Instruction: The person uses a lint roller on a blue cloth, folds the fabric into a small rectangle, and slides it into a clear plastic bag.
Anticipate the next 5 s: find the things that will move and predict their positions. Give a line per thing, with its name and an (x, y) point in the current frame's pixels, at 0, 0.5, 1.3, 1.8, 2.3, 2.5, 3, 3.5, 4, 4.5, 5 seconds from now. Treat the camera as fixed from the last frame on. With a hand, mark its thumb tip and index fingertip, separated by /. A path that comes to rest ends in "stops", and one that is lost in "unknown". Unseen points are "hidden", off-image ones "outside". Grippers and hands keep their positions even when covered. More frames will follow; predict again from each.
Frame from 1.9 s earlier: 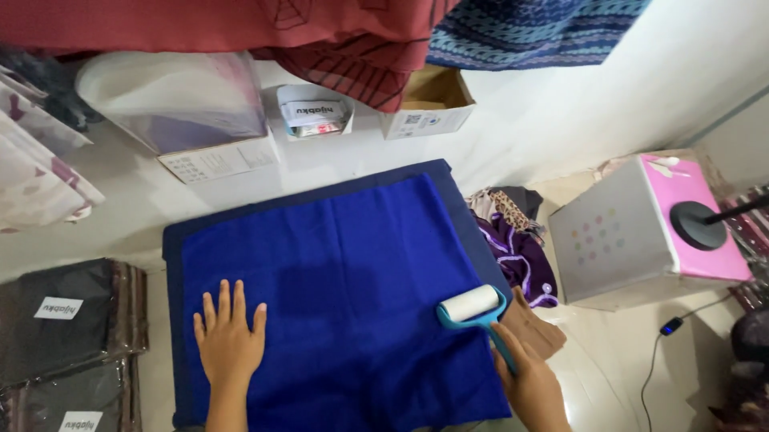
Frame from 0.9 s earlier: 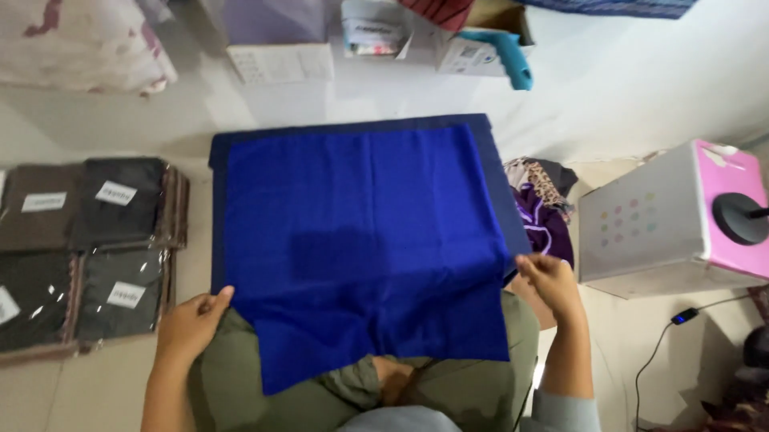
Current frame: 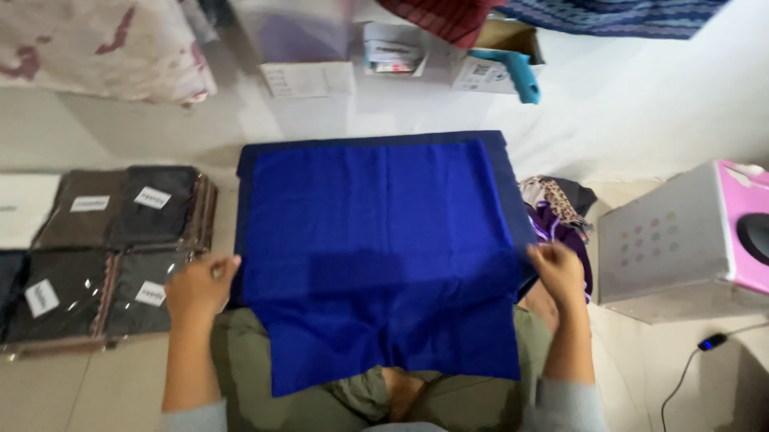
royal blue cloth: (384, 258) (387, 247) (390, 284) (390, 297) (386, 297) (389, 293) (388, 298) (384, 213) stops
left hand: (239, 258)/(226, 266) (284, 163)/(281, 147) (234, 257)/(246, 243) (262, 317)/(264, 311) (267, 298)/(261, 280) (268, 241)/(265, 226) (237, 251)/(241, 252) (249, 124)/(244, 125) (278, 137)/(267, 126) (300, 174)/(296, 153) (338, 300)/(340, 261)
right hand: (529, 249)/(536, 251) (483, 153)/(495, 143) (553, 237)/(550, 228) (525, 301)/(515, 297) (521, 264)/(515, 253) (500, 225)/(504, 210) (549, 247)/(544, 245) (521, 114)/(523, 120) (483, 134)/(496, 122) (475, 162)/(485, 142) (458, 281)/(455, 252)

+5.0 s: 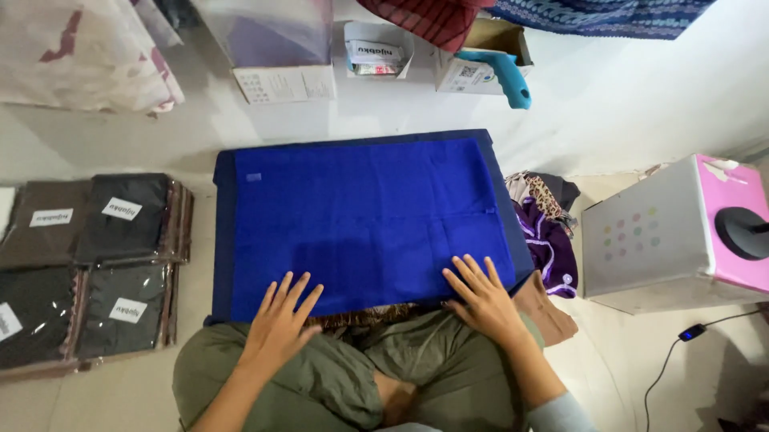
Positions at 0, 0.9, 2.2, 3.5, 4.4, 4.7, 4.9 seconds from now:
royal blue cloth: (367, 228) (368, 219) (360, 187) (371, 195) (367, 232) stops
left hand: (320, 326)/(321, 285) (251, 281)/(246, 278) (251, 159)/(238, 160) (198, 193)/(190, 193) (358, 239)/(354, 213) (300, 235)/(289, 207) (282, 228)/(270, 207)
right hand: (448, 301)/(444, 271) (505, 283)/(491, 260) (475, 147)/(479, 145) (551, 182)/(551, 181) (362, 239)/(355, 215) (444, 209)/(449, 182) (462, 203)/(471, 179)

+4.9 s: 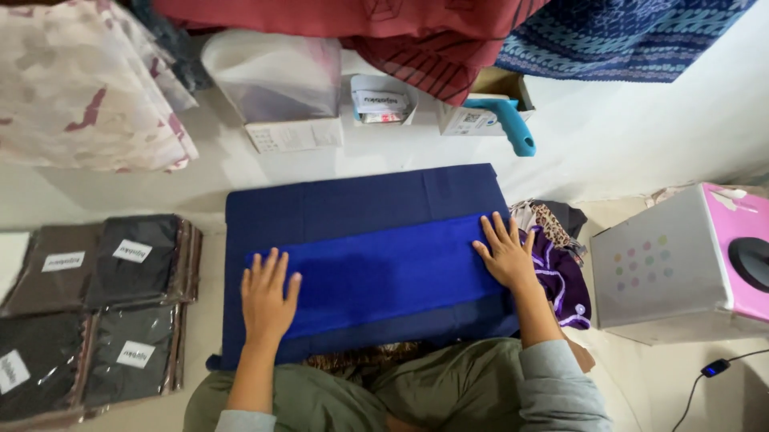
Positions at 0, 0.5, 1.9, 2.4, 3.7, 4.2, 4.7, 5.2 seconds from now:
royal blue cloth: (382, 276) (391, 276) (451, 259) (461, 255) (395, 191) (378, 273) (368, 249) (370, 250)
left hand: (298, 275)/(286, 254) (276, 301)/(261, 312) (431, 286)/(429, 252) (415, 261)/(425, 250) (342, 193)/(331, 186) (346, 328)/(344, 326) (331, 226)/(322, 229) (338, 223)/(325, 228)
right hand: (474, 243)/(482, 219) (397, 326)/(363, 247) (498, 248)/(503, 225) (412, 304)/(424, 296) (474, 165)/(465, 161) (445, 320)/(434, 313) (404, 216)/(406, 214) (397, 214)/(409, 218)

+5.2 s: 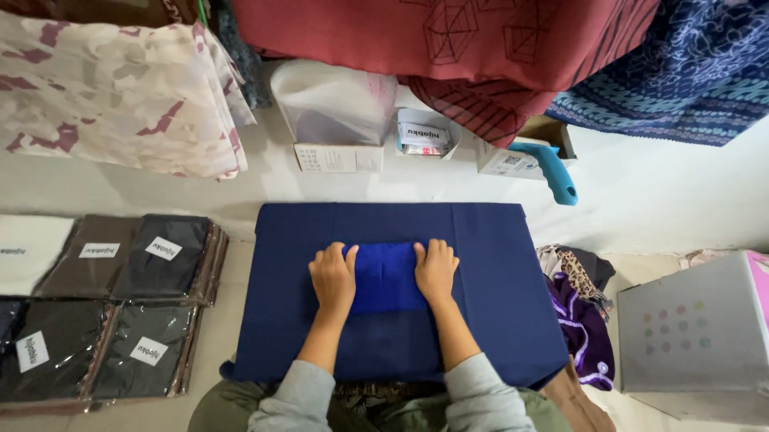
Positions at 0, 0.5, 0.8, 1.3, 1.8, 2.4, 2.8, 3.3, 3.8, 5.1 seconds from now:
royal blue cloth: (384, 277) (402, 305) (400, 299) (386, 304) (422, 323) (441, 324) (442, 323) (485, 315) (468, 298) (455, 316)
clear plastic bag: hidden hidden hidden hidden hidden (333, 122) (319, 269) (371, 311) (349, 285) (350, 286)
left hand: (357, 247)/(344, 251) (375, 313)/(363, 306) (367, 286)/(356, 292) (369, 285)/(362, 284) (402, 242)/(399, 237) (329, 106)/(316, 116) (372, 323)/(357, 324) (354, 366)/(369, 352) (364, 299)/(345, 277) (391, 279)/(390, 279)
right hand: (416, 244)/(427, 249) (446, 311)/(449, 310) (435, 287)/(442, 288) (389, 295)/(386, 261) (425, 315)/(417, 289) (445, 313)/(441, 288) (446, 313)/(442, 289) (487, 305)/(484, 283) (467, 286)/(456, 262) (455, 306)/(438, 290)

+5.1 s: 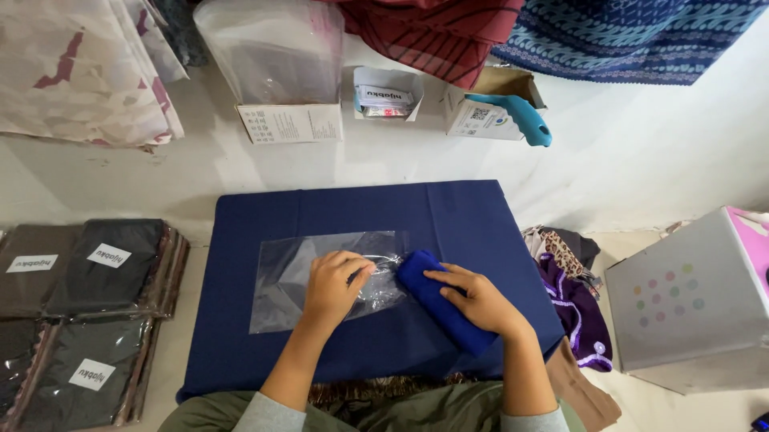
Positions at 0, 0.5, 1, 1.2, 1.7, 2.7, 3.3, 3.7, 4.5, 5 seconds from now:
royal blue cloth: (445, 300) (435, 332) (426, 305) (429, 307) (420, 286) (421, 304) (374, 263) (363, 255) (378, 290) (378, 290)
clear plastic bag: (327, 280) (360, 281) (381, 261) (373, 256) (374, 262) (374, 267) (372, 269) (374, 266) (397, 291) (394, 291)
left hand: (372, 268)/(371, 268) (394, 287)/(395, 281) (338, 275)/(324, 271) (356, 267)/(384, 265) (341, 249)/(342, 276) (417, 310)/(413, 271) (417, 309)/(412, 266) (419, 313)/(416, 269) (370, 267)/(367, 239) (382, 288)/(371, 255)
right hand: (444, 290)/(424, 274) (423, 313)/(412, 269) (427, 286)/(419, 262) (424, 293)/(423, 255) (415, 309)/(415, 253) (435, 371)/(419, 320) (400, 312)/(389, 280) (401, 321)/(387, 291) (479, 287)/(463, 275) (386, 298)/(408, 261)

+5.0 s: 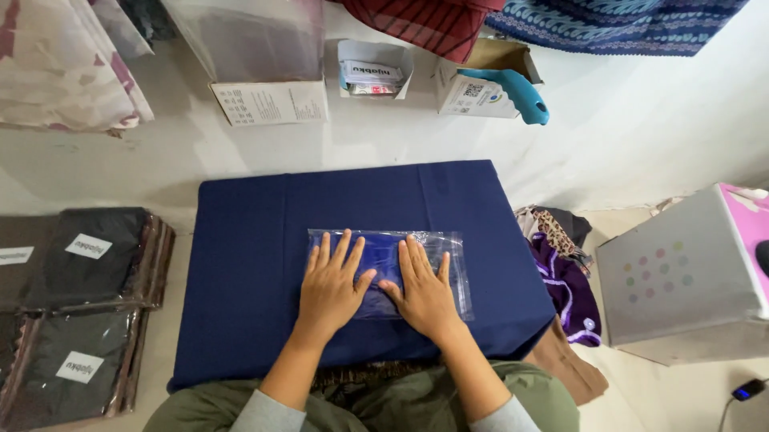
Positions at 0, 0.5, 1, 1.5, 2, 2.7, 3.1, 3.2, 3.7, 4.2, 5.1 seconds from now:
white hijabku label card: hidden hidden hidden hidden hidden (419, 81) (473, 229) (474, 232) (449, 244) (453, 242) (415, 258)
left hand: (374, 272)/(363, 239) (328, 248)/(323, 234) (315, 318)/(326, 281) (365, 279)/(349, 243) (293, 231)/(282, 203) (259, 223)/(255, 201) (305, 235)/(299, 211) (316, 240)/(311, 215) (331, 259)/(332, 234) (368, 281)/(375, 254) (395, 302)/(396, 269)
right hand: (379, 282)/(401, 244) (435, 243)/(435, 237) (484, 306)/(467, 269) (384, 284)/(395, 243) (388, 108)/(378, 87) (420, 102)/(427, 96) (473, 225)/(475, 229) (477, 230)/(481, 223) (450, 254)/(459, 226) (456, 242)/(452, 239) (417, 258)/(422, 259)

